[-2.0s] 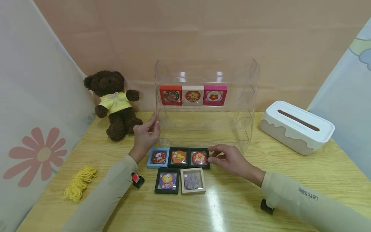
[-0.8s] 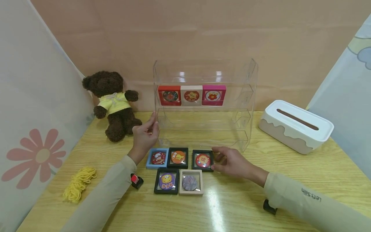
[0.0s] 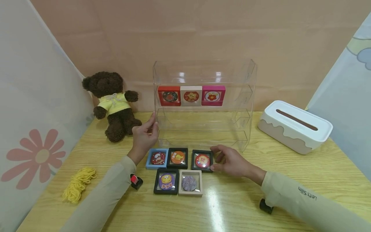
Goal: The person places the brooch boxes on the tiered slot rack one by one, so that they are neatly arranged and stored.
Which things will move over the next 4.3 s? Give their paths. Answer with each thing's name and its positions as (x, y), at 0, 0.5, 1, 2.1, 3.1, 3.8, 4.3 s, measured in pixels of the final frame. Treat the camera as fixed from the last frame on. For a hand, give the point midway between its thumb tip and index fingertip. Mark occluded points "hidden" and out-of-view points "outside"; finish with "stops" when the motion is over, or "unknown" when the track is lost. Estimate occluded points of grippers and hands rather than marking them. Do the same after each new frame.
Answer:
black box with red brooch: (202, 160) (203, 159) (203, 156) (216, 134) (239, 92) (247, 77) (243, 80)
right hand: (213, 160) (214, 160) (216, 156) (233, 131) (260, 85) (268, 70) (262, 71)

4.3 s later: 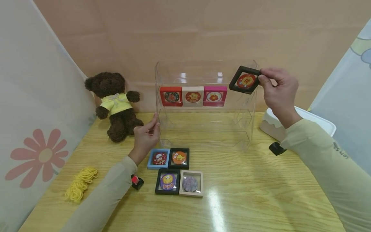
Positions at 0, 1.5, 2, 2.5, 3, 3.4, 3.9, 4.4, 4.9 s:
black box with red brooch: (245, 80) (238, 95) stops
right hand: (264, 72) (252, 86) (252, 86) (252, 87) (253, 94) (227, 120) (201, 166) (200, 184) (203, 184)

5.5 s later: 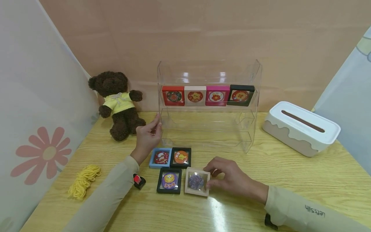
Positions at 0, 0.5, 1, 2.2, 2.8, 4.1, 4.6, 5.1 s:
beige box with lavender brooch: (197, 182) (202, 178) (211, 168) (210, 130) (200, 117) (181, 117) (177, 119) (174, 119)
right hand: (208, 182) (214, 175) (223, 161) (225, 125) (214, 112) (193, 112) (187, 114) (183, 114)

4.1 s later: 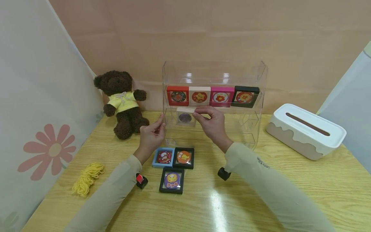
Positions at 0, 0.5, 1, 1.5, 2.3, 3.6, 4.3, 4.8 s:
beige box with lavender brooch: (185, 117) (181, 119) (178, 119) stops
right hand: (197, 112) (191, 114) (187, 114) (189, 113) (191, 132) (193, 158) stops

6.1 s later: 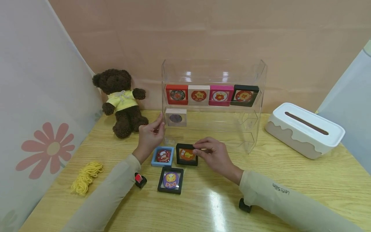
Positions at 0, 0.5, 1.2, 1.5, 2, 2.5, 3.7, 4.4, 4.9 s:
black box with orange brooch: (187, 155) (193, 146) (199, 125) (200, 119) (201, 111) (199, 113) (197, 118) stops
right hand: (196, 151) (202, 142) (212, 121) (213, 114) (213, 106) (210, 108) (208, 112) (193, 138) (182, 172)

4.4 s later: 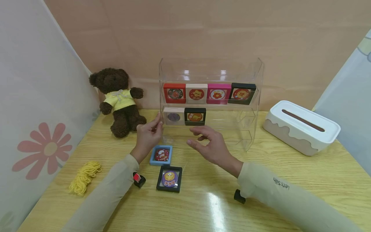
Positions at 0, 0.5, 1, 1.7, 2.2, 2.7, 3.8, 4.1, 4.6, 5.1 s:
black box with purple and yellow brooch: (169, 179) (169, 179) (169, 179) (169, 179) (172, 180) (176, 177) (203, 155) (211, 142) (217, 127) (221, 115)
right hand: (191, 136) (180, 170) (178, 179) (179, 179) (180, 181) (186, 174) (215, 148) (225, 135) (233, 121) (237, 109)

